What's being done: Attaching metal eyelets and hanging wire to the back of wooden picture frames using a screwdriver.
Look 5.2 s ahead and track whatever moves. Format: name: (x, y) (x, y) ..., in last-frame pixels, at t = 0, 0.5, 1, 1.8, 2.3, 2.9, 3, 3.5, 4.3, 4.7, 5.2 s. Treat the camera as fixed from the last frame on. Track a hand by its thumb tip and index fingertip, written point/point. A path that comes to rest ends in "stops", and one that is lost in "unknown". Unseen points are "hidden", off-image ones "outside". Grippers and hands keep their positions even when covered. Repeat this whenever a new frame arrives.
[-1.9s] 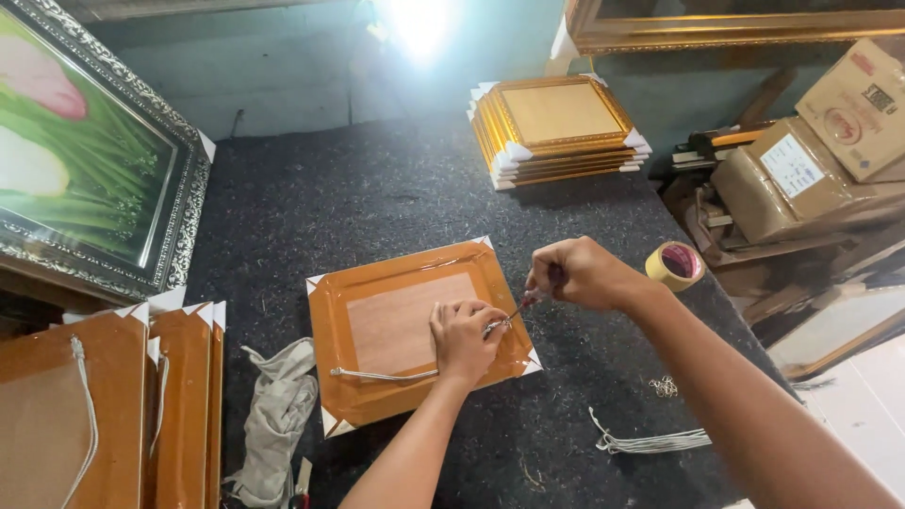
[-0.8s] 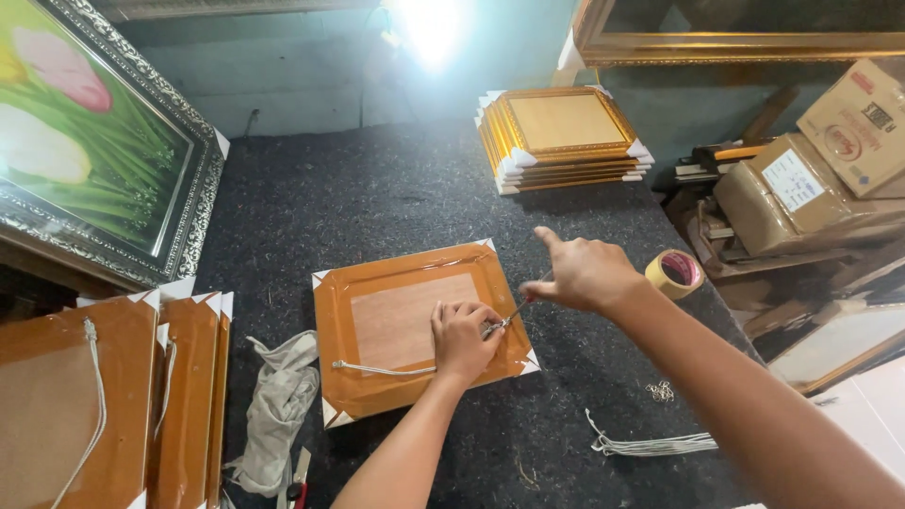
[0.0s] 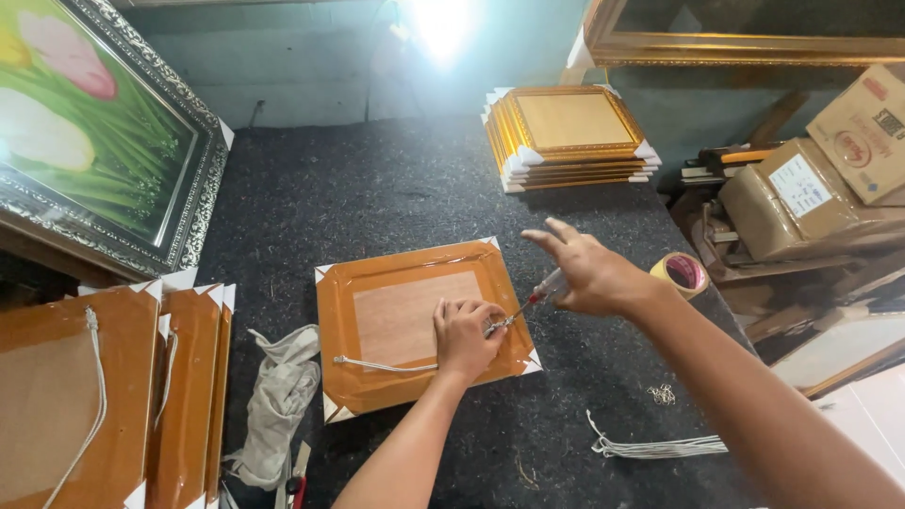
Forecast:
right hand: (549, 298)/(528, 237) (565, 292)/(544, 262) (530, 275)/(553, 261) (546, 269)/(576, 262) (576, 292)/(557, 289) (570, 288)/(559, 265) (574, 294)/(555, 283) (556, 260)/(559, 255) (568, 268)/(573, 275) (571, 295)/(557, 298) (561, 270)/(562, 263)

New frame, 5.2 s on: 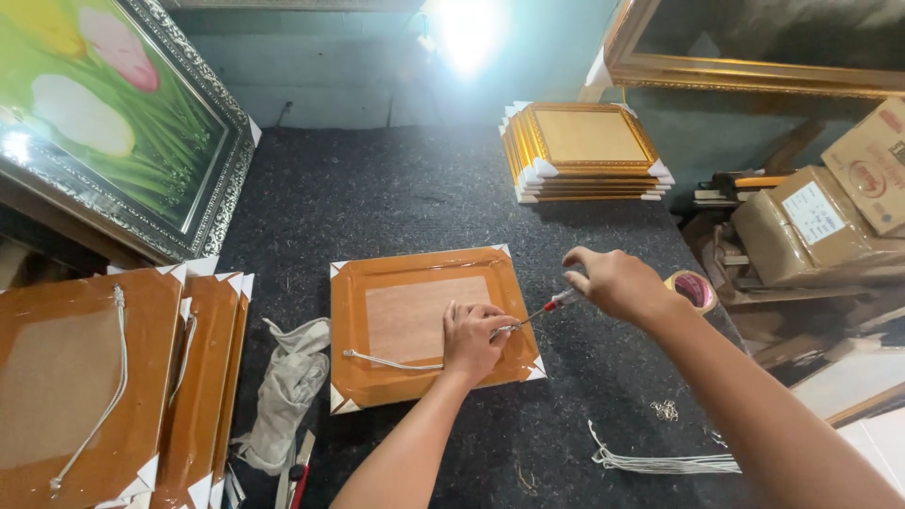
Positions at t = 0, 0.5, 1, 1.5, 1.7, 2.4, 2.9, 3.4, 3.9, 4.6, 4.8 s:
screwdriver with red and clear handle: (556, 301) (550, 300) (552, 304) (548, 302) (547, 303) (546, 302) (569, 327) (554, 353) (580, 349) stops
right hand: (572, 276)/(574, 269) (558, 307)/(542, 248) (576, 300)/(563, 287) (552, 265)/(566, 264) (565, 287)/(559, 264) (550, 270)/(562, 274) (593, 333)/(593, 322) (565, 372)/(564, 351) (572, 347)/(573, 341) (522, 330)/(516, 320) (516, 331)/(518, 318)

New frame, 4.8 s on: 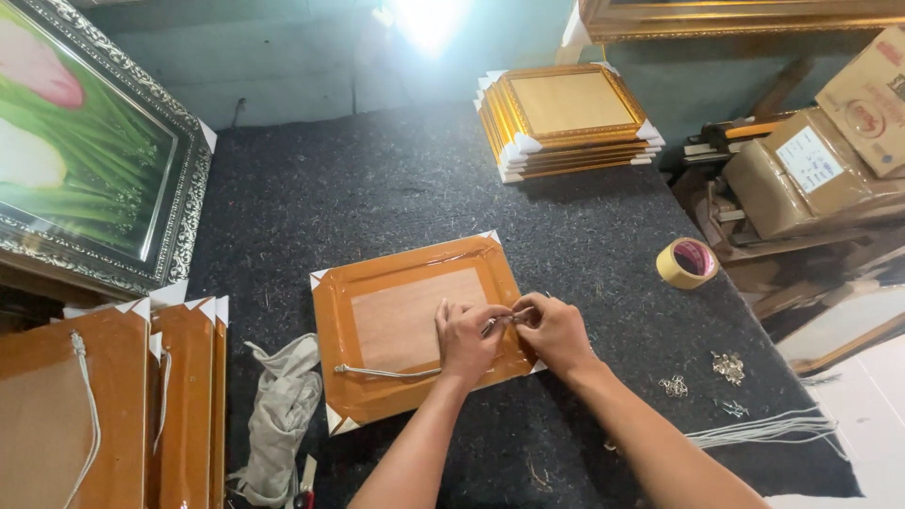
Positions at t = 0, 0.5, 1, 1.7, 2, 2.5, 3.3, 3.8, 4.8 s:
white knotted hanging cord: (410, 375) (412, 375) (412, 375) (420, 365) (421, 362) (423, 362) (424, 376) (440, 377) (418, 382)
left hand: (509, 323)/(509, 317) (506, 311)/(503, 321) (506, 322)/(504, 305) (510, 316)/(504, 291) (508, 312)/(503, 291) (510, 312)/(505, 292) (521, 320)/(514, 309) (520, 320)/(517, 310) (494, 392)/(474, 332)
right hand: (516, 325)/(516, 311) (523, 334)/(526, 328) (539, 293)/(534, 285) (495, 167)/(496, 175) (488, 169)/(494, 181) (506, 211)/(503, 203) (760, 394)/(753, 377) (796, 413)/(789, 392) (512, 342)/(505, 325)

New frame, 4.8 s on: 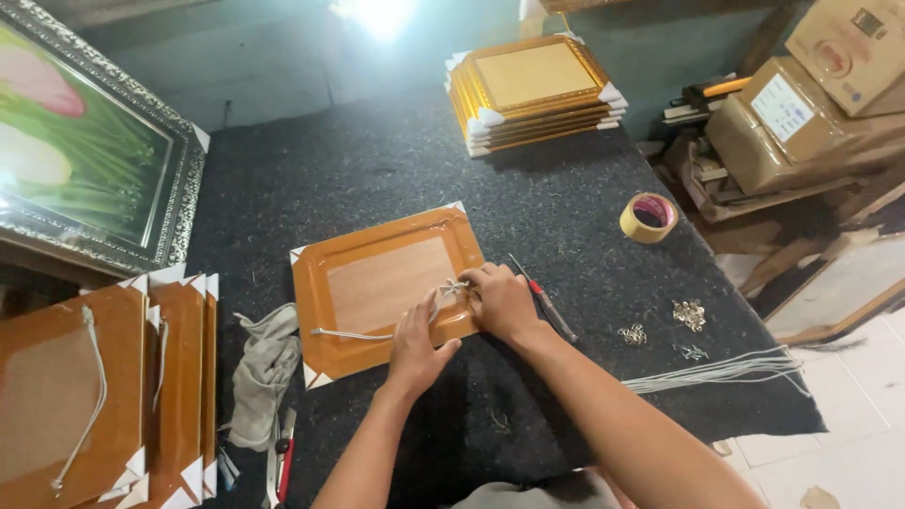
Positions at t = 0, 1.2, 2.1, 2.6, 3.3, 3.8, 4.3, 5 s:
white knotted hanging cord: (385, 336) (366, 336) (368, 336) (366, 335) stops
small metal eyelet hanger: (460, 286) (437, 286) stops
left hand: (457, 344)/(435, 290) (431, 297)/(427, 292) (432, 304)/(425, 301) (430, 303)/(424, 296) (424, 294)/(422, 290) (430, 302)/(424, 299) (429, 295)/(423, 293) (430, 291)/(427, 291)
right hand: (472, 297)/(465, 282) (440, 293)/(449, 288) (441, 296)/(452, 299) (438, 289)/(450, 296) (435, 291)/(441, 292) stops

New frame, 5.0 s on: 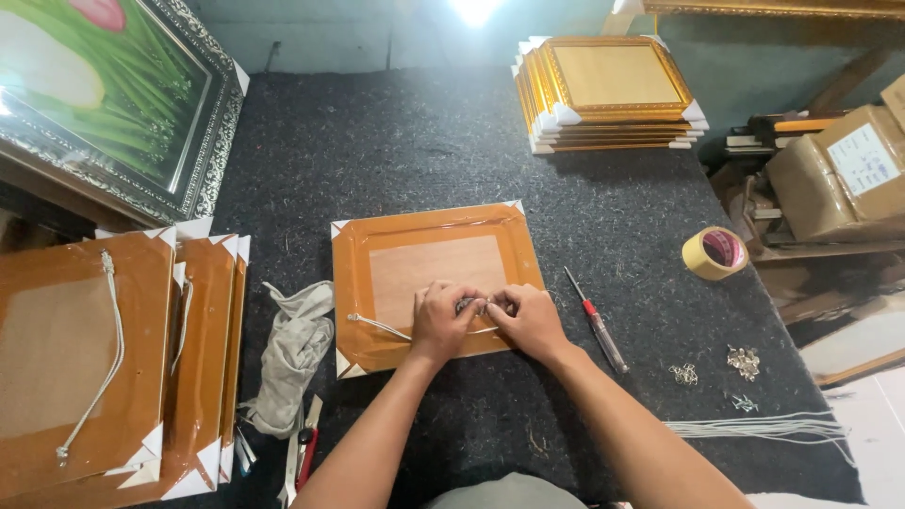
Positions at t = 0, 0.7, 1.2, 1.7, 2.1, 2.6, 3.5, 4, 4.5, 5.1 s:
small metal eyelet hanger: (485, 301) (489, 298) (485, 304) (488, 305) (486, 304) (498, 300) (492, 294) (489, 296) (488, 301) (507, 284)
left hand: (484, 303)/(481, 301) (479, 308)/(477, 304) (480, 315)/(474, 310) (479, 314)/(478, 310) (478, 313)/(478, 302) (477, 311)/(474, 296) (482, 304)/(475, 299) (484, 301)/(481, 292) (481, 310)/(478, 305) (472, 296)/(464, 288)
right hand: (486, 309)/(496, 309) (487, 302)/(496, 307) (485, 305)/(493, 309) (487, 310)/(497, 310) (486, 307)/(494, 307) (496, 300)/(500, 302) (495, 303)/(496, 297) (491, 296)/(487, 294) (495, 304)/(489, 297) (512, 283)/(505, 275)

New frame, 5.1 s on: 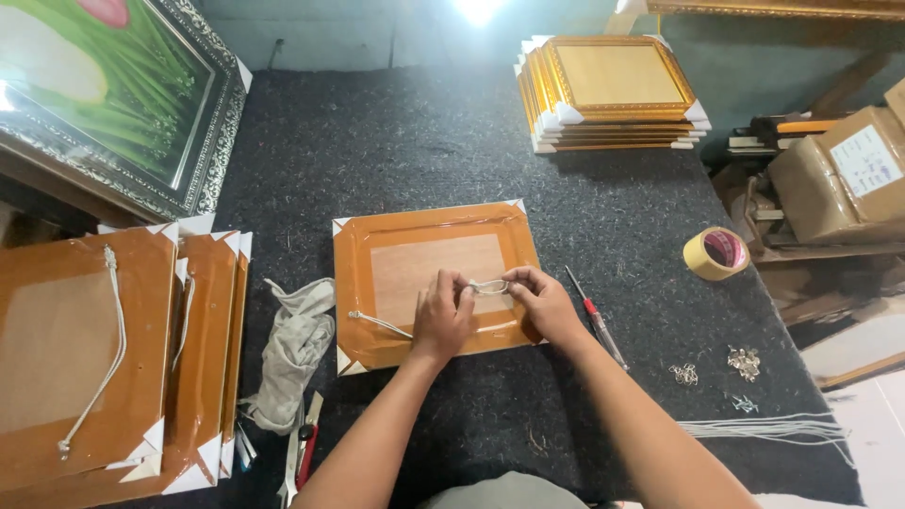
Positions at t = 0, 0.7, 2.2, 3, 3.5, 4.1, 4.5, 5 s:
white knotted hanging cord: (406, 335) (483, 287) (509, 291) (492, 295) stops
small metal eyelet hanger: (508, 284) (550, 268) (554, 320) (550, 315) (554, 307) (557, 322) (556, 326) (539, 320)
left hand: (472, 295)/(464, 287) (486, 291)/(473, 313) (557, 322)/(556, 319) (547, 322)/(545, 317) (553, 319)/(552, 316) (559, 322)/(554, 327) (537, 332)/(549, 331) (525, 320)/(519, 338)
right hand: (512, 283)/(505, 275) (554, 271)/(555, 263) (561, 318)/(546, 317) (552, 319)/(550, 313) (557, 320)/(558, 305) (570, 334)/(592, 332) (573, 339)/(621, 338) (553, 343)/(550, 310)

